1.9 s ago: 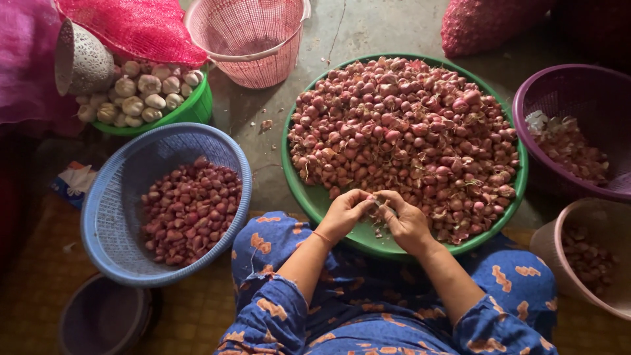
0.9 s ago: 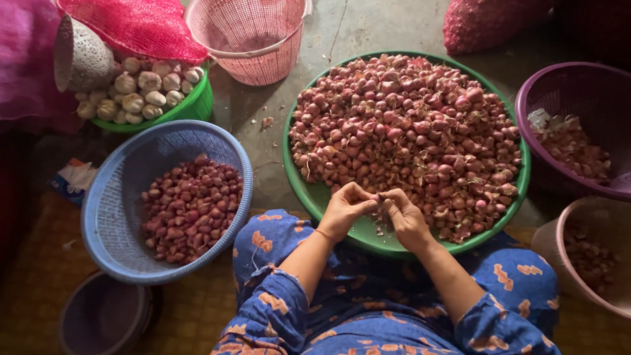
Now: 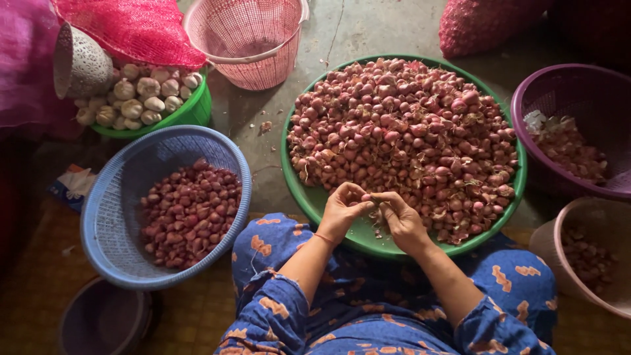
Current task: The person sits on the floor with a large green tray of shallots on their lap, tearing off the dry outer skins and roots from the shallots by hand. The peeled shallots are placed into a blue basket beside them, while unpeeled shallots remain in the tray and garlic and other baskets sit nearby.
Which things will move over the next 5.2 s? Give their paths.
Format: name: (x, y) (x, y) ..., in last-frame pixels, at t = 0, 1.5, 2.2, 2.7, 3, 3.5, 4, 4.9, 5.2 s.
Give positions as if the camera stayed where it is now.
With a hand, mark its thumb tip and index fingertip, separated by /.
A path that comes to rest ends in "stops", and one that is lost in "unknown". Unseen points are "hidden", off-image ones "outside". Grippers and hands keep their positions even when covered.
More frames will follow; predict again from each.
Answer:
small knife with green handle: hidden hidden (382, 198) (392, 202) (386, 200) (389, 206) (397, 213) (396, 200) (418, 194)
left hand: (370, 203)/(364, 194) (369, 198)/(367, 192) (367, 196)/(371, 193) (371, 200)/(373, 193) (371, 205)/(369, 190) (372, 205)/(371, 197) (366, 198)/(369, 190) (260, 176)/(254, 168) (341, 186)/(340, 185)
right hand: (381, 206)/(372, 198) (387, 201)/(379, 193) (388, 200)/(380, 192) (398, 195)/(389, 188) (390, 207)/(380, 192) (390, 203)/(378, 195) (395, 197)/(385, 188) (383, 204)/(380, 195) (402, 193)/(402, 181)

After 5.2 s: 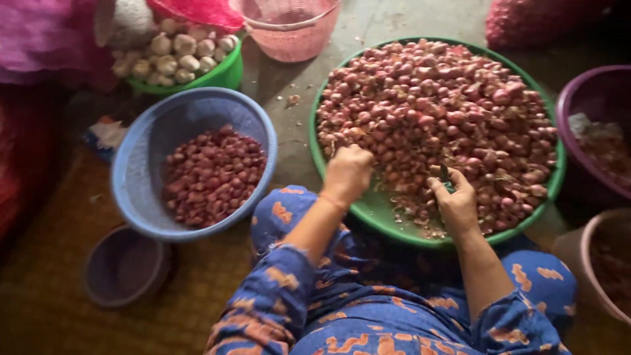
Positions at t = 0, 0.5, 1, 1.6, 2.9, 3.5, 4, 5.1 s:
small knife with green handle: (447, 181) (459, 183) (445, 189) (436, 192) (436, 193) (424, 189) (426, 198) hidden
small pink shallot: hidden hidden hidden (419, 185) (411, 180) (412, 183) hidden (403, 181)
left hand: (368, 165)/(367, 163) (386, 183)/(388, 182) (397, 200)/(394, 192) (418, 186)/(411, 189) (409, 181)/(411, 174) (409, 183)/(403, 183) (391, 180)/(394, 176) (403, 184)/(399, 179)
right hand: (430, 179)/(432, 167) (442, 181)/(444, 172) (429, 188)/(430, 181) (421, 192)/(424, 184) (440, 184)/(431, 173) (419, 191)/(414, 181) (429, 185)/(420, 182) (415, 190)/(410, 175)

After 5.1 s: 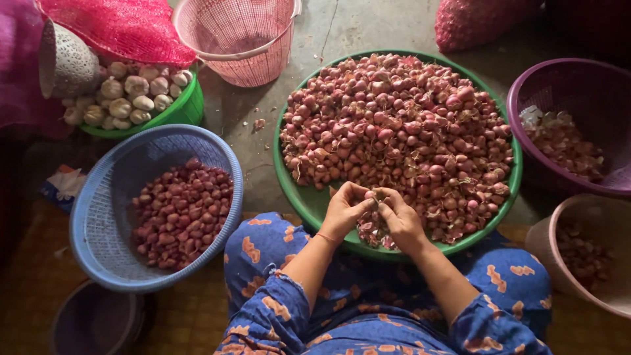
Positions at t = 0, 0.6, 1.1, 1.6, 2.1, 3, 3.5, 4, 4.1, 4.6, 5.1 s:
small knife with green handle: hidden hidden hidden hidden (402, 197) (399, 202) (388, 207) (390, 207) (394, 204) (387, 207) (399, 202)
small pink shallot: (371, 196) (376, 197) (375, 196) (380, 205) (382, 205) (375, 197) (373, 200) (369, 197) stops
left hand: (371, 200)/(368, 194) (373, 197)/(372, 194) (372, 197)/(373, 196) (384, 208)/(381, 205) (384, 214)/(381, 207) (373, 204)/(377, 191) (375, 207)/(373, 191) (371, 199)/(368, 190) stops
right hand: (383, 205)/(376, 190) (387, 200)/(382, 195) (383, 203)/(378, 197) (389, 198)/(386, 198) (389, 199)/(388, 203) (395, 198)/(388, 193) (392, 206)/(381, 195) (387, 205)/(379, 196) (390, 199)/(383, 191) (390, 204)/(380, 196) (398, 196)/(389, 188)

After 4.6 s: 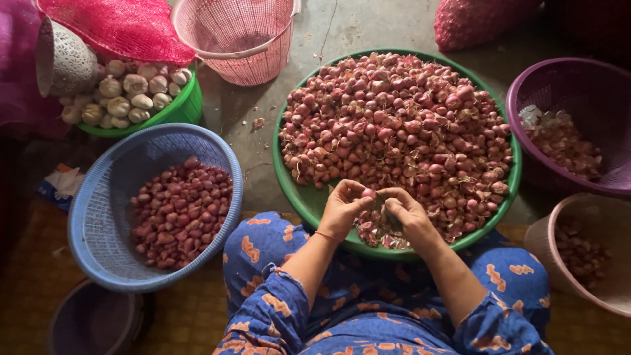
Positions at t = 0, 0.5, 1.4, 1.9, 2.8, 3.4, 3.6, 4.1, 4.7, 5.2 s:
small knife with green handle: (386, 206) (398, 201) (401, 207) (384, 208) (398, 198) (387, 199) (386, 199) (395, 204) (393, 202) (407, 190)
small pink shallot: hidden hidden (325, 169) (354, 197) (382, 193) (380, 193) (381, 193) (384, 201) (371, 203) hidden
left hand: (369, 199)/(362, 190) (368, 200)/(366, 189) (329, 167)/(324, 170) (359, 201)/(358, 196) (379, 193)/(379, 195) (375, 192)/(374, 193) (376, 193)/(375, 194) (378, 193)/(377, 195) (367, 192)/(370, 198) (321, 184)/(311, 163)
right hand: (390, 203)/(380, 195) (398, 195)/(389, 187) (402, 192)/(394, 182) (371, 214)/(372, 194) (385, 197)/(382, 195) (388, 200)/(382, 191) (389, 201)/(383, 193) (381, 205)/(381, 199) (377, 203)/(376, 193) (390, 187)/(386, 177)

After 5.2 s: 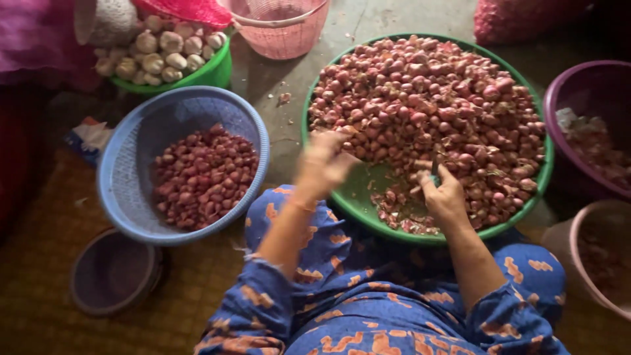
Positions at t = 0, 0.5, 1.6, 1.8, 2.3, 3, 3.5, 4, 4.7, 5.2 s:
small knife with green handle: (436, 176) (361, 153) (369, 171) (380, 177) (384, 180) (403, 187) (407, 190) (407, 197) (406, 194) (409, 191)
small pink shallot: hidden hidden hidden (401, 179) (388, 165) (396, 178) (397, 182) (401, 185) (397, 180) (398, 176)
left hand: (351, 159)/(344, 138) (373, 155)/(366, 149) (383, 179)/(382, 174) (398, 186)/(396, 182) (402, 190)/(390, 175) (391, 180)/(390, 176) (394, 184)/(392, 180) (402, 193)/(399, 188) (390, 181)/(393, 177) (388, 179)/(393, 169)
right hand: (418, 171)/(415, 161) (411, 228)/(415, 208) (400, 199)/(400, 191) (407, 184)/(406, 176) (387, 171)/(386, 165) (401, 192)/(400, 175) (404, 192)/(400, 181) (409, 186)/(404, 184) (411, 190)/(404, 180) (412, 190)/(405, 176)

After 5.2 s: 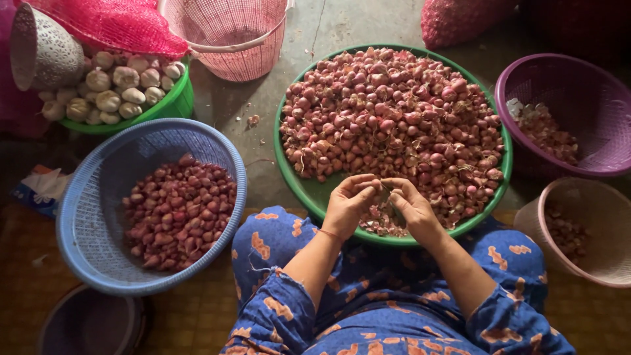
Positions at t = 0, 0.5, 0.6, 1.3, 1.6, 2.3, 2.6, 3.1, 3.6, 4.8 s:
small knife with green handle: (390, 197) (390, 198) (389, 199) (388, 200) (387, 200) (388, 198) (399, 202) (391, 200) (384, 200) (340, 200)
left hand: (369, 189)/(371, 178) (372, 191)/(372, 183) (375, 193)/(375, 186) (372, 191)/(370, 179) (371, 190)/(370, 183) (373, 191)/(373, 184) (370, 187)/(373, 180) (370, 192)/(372, 187) (319, 184)/(316, 177) (332, 171)/(331, 182)
right hand: (393, 196)/(384, 183) (394, 197)/(385, 183) (394, 198)/(385, 185) (391, 196)/(382, 184) (389, 199)/(380, 185) (389, 196)/(382, 185) (398, 190)/(389, 180) (393, 195)/(384, 184) (370, 211)/(383, 169) (392, 219)/(390, 197)

